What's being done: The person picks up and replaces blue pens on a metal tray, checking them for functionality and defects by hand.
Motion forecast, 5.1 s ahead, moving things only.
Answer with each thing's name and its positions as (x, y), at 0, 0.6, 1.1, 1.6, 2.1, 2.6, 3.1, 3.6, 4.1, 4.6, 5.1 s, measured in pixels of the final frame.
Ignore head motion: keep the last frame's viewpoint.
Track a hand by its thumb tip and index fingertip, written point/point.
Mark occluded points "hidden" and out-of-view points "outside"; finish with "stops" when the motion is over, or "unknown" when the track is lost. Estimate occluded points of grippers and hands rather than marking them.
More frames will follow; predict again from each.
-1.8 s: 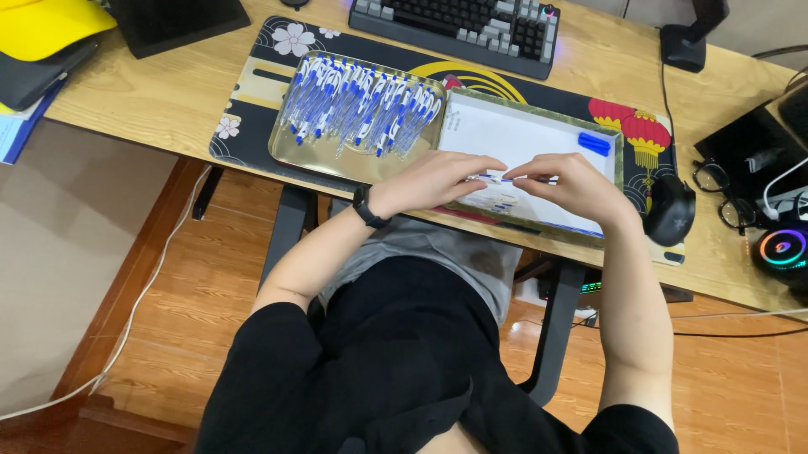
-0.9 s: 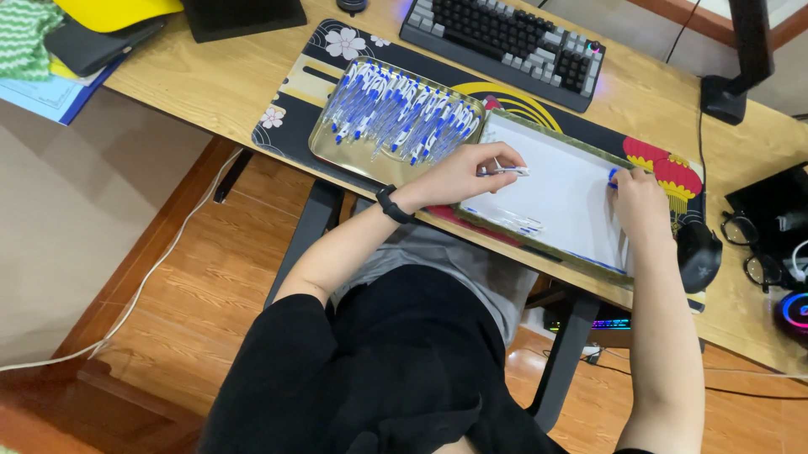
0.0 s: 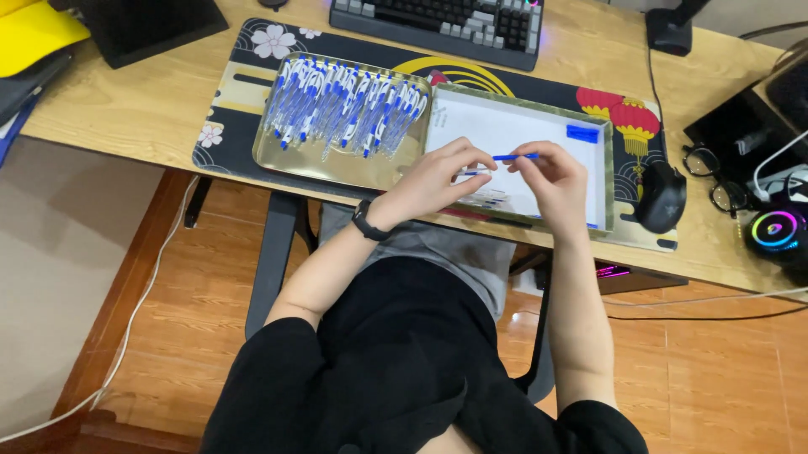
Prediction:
clear pen barrel with white clip: (467, 173) (463, 168) (468, 171) (447, 161) (438, 162) (459, 176) (464, 183) (471, 183) (484, 185) (446, 148) (441, 154)
blue pen plunger: (516, 156) (508, 173) (513, 173) (486, 160) (477, 158) (498, 177) (501, 185) (500, 185) (504, 186) (465, 136) (460, 132)
black computer mouse: (662, 197) (662, 197) (662, 197) (665, 178) (668, 185) (679, 195) (679, 195) (679, 195) (679, 195) (675, 189) (670, 187)
left hand: (487, 177)/(498, 166) (484, 173)/(491, 161) (487, 176)/(493, 168) (467, 164)/(470, 159) (458, 164)/(463, 161) (479, 180)/(485, 173) (487, 187)/(492, 179) (491, 185)/(499, 179) (501, 194)/(518, 170) (460, 156)/(475, 123) (457, 153)/(470, 143)
right hand: (519, 159)/(519, 151) (500, 172)/(494, 167) (497, 171)/(495, 167) (658, 160)/(655, 158) (656, 189)/(683, 171) (597, 176)/(586, 173) (522, 190)/(518, 183) (512, 189)/(508, 182) (512, 190)/(508, 184) (678, 176)/(680, 172) (659, 186)/(690, 168)

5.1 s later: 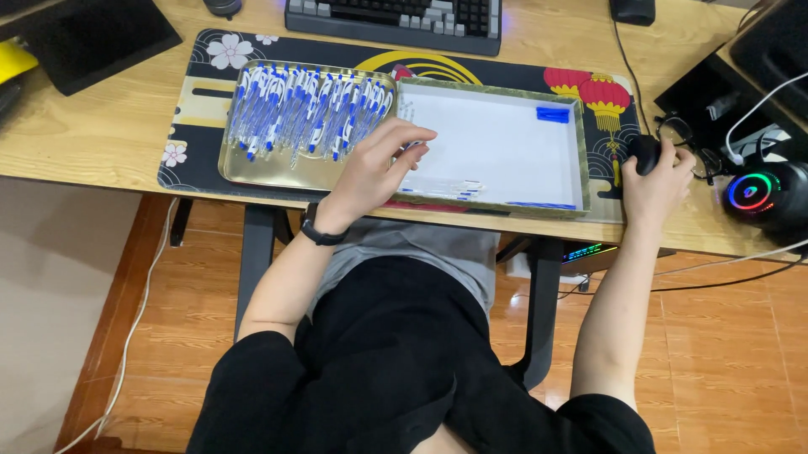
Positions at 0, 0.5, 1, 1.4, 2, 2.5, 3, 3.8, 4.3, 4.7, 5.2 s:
clear pen barrel with white clip: (404, 153) (403, 151) (381, 171) (361, 186) (360, 161) (370, 160) (359, 138) (357, 113) (369, 116) hidden hidden
blue pen plunger: (421, 128) (415, 125) (394, 122) (378, 120) (355, 117) hidden hidden hidden hidden hidden hidden
black computer mouse: (644, 161) (644, 161) (638, 161) (624, 158) (620, 157) (629, 156) (627, 155) (607, 161) stops
left hand: (421, 150)/(433, 138) (415, 142)/(415, 103) (394, 132)/(406, 114) (365, 123)/(391, 118) (371, 121)/(382, 125) (367, 129)/(398, 137) (367, 113)/(377, 95) (371, 93)/(363, 115) (386, 98)/(368, 104) (384, 98)/(370, 73) (431, 111)/(422, 122)
right hand: (634, 160)/(663, 140) (633, 164)/(662, 144) (630, 163)/(660, 141) (619, 165)/(641, 139) (611, 162)/(635, 149) (621, 159)/(648, 139) (618, 161)/(646, 143) (605, 161)/(616, 140) stops

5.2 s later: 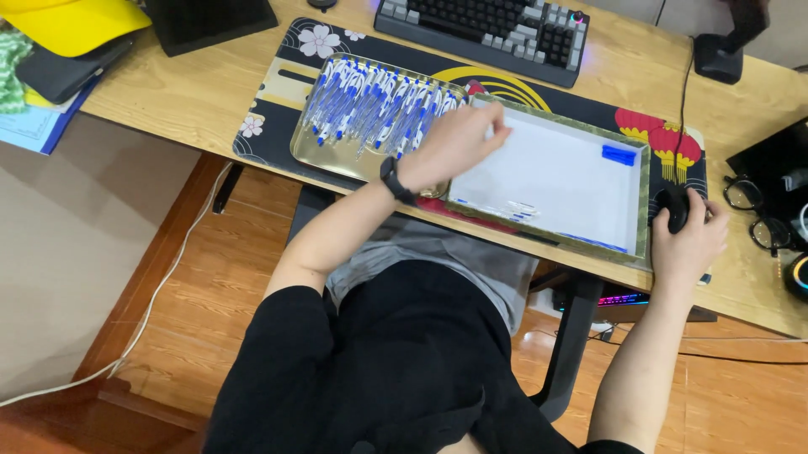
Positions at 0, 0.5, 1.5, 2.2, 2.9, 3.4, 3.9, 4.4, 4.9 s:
black computer mouse: (674, 211) (681, 209) (687, 214) (708, 213) (707, 200) (760, 132) stops
left hand: (509, 131)/(497, 140) (502, 447)/outside (518, 416)/outside (486, 229)/(506, 213) (510, 203)/(517, 193) (418, 258)/(430, 247) (342, 224)/(330, 194) (341, 232)/(332, 207) (466, 238)/(487, 224)
right hand: (668, 212)/(690, 191) (671, 211)/(696, 190) (671, 215)/(703, 199) (712, 207)/(726, 199) (692, 199)/(714, 195) (631, 280)/(625, 286) (589, 298)/(633, 290) (582, 289)/(596, 290) (579, 244)/(577, 246)

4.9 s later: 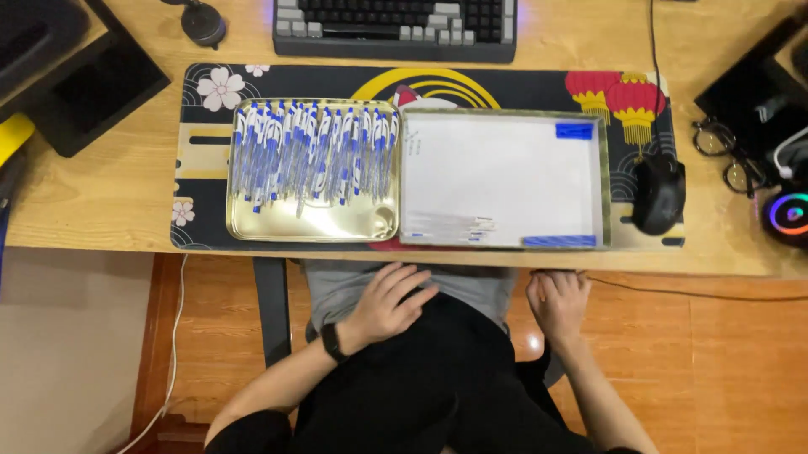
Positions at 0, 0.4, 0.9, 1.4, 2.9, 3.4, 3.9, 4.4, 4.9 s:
clear pen barrel with white clip: hidden hidden (461, 219) (390, 232) (413, 240) (419, 243) (418, 242) (404, 243) (397, 253)
left hand: (423, 307)/(440, 290) (439, 229)/(438, 224) (446, 226)/(446, 222) (388, 249)/(389, 224) (407, 261)/(412, 242) (411, 263)/(416, 244) (411, 260)/(417, 243) (404, 258)/(404, 233) (398, 258)/(406, 246)
right hand: (537, 276)/(536, 279) (564, 204)/(556, 216) (519, 213)/(518, 207) (469, 200)/(467, 191) (415, 180)/(408, 175) (425, 180)/(418, 172) (427, 165)/(424, 165) (427, 187)/(423, 175) (454, 223)/(451, 216)

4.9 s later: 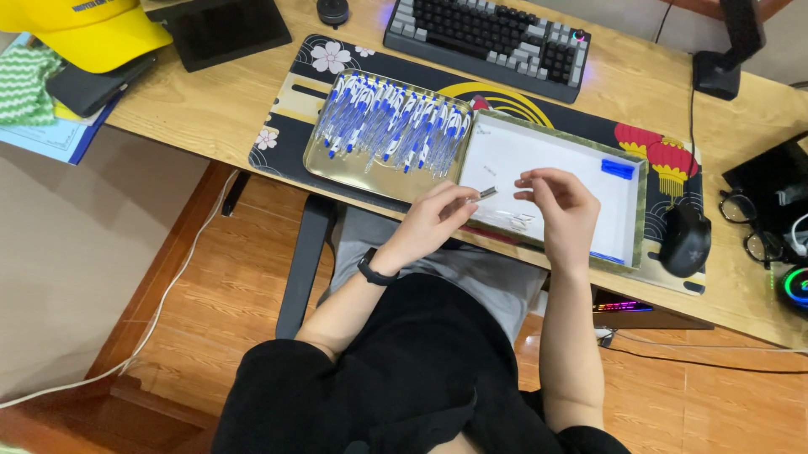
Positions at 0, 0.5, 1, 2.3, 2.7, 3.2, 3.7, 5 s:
black computer mouse: (686, 240) (686, 240) (686, 240) (686, 228) (693, 224) (692, 237) stops
small metal spring: (523, 182) (500, 204) hidden hidden hidden hidden hidden hidden
left hand: (472, 205)/(481, 195) (471, 211)/(479, 198) (475, 213)/(486, 201) (477, 207)/(478, 204) (474, 208)/(476, 200) (473, 208)/(477, 202) (477, 207)/(479, 202) (481, 214)/(505, 200)
right hand: (533, 180)/(532, 173) (510, 200)/(509, 196) (516, 217)/(525, 196) (674, 224)/(711, 216) (698, 211)/(730, 204) (528, 230)/(528, 216) (543, 208)/(543, 202) (593, 231)/(585, 222)

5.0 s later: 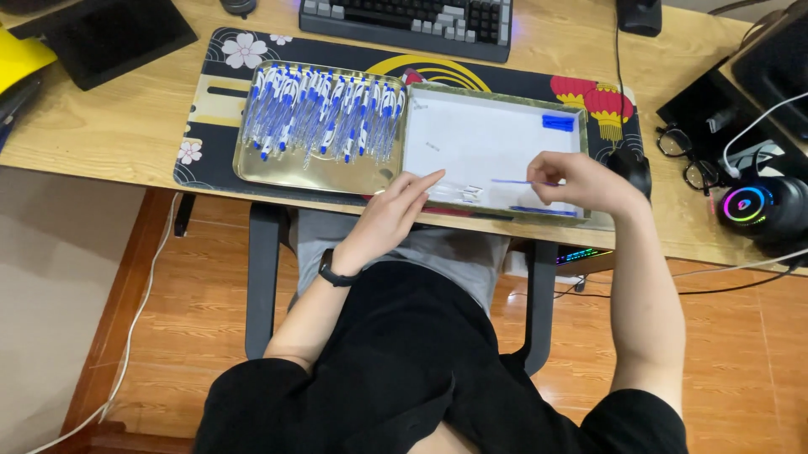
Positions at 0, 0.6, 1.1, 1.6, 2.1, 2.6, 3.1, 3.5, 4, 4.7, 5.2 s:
clear pen barrel with white clip: (417, 193) (420, 208) (418, 209) (420, 209) (416, 203) (417, 206) (417, 205) (413, 190) (428, 162) (444, 187) (442, 197)
thin blue ink refill: (526, 183) (476, 204) (477, 201) (461, 205) (443, 199) hidden hidden hidden hidden hidden hidden
blue pen plunger: hidden hidden hidden hidden hidden hidden hidden hidden (550, 121) (515, 184) (506, 185)
left hand: (423, 197)/(444, 178) (438, 211)/(439, 206) (434, 208)/(436, 205) (437, 211)/(441, 202) (432, 202)/(437, 197) (433, 206)/(438, 200) (432, 206)/(442, 194) (424, 193)/(430, 181) (443, 167)/(450, 153) (458, 188)/(478, 176) (463, 197)/(475, 189)
right hand: (537, 192)/(528, 185) (489, 209)/(481, 202) (492, 204)/(480, 200) (475, 201)/(461, 200) (467, 195)/(444, 204) (454, 202)/(434, 205) (552, 138)/(550, 126) (565, 128)/(565, 126) (566, 128)/(562, 126) (509, 186)/(511, 178) (505, 186)/(514, 173)

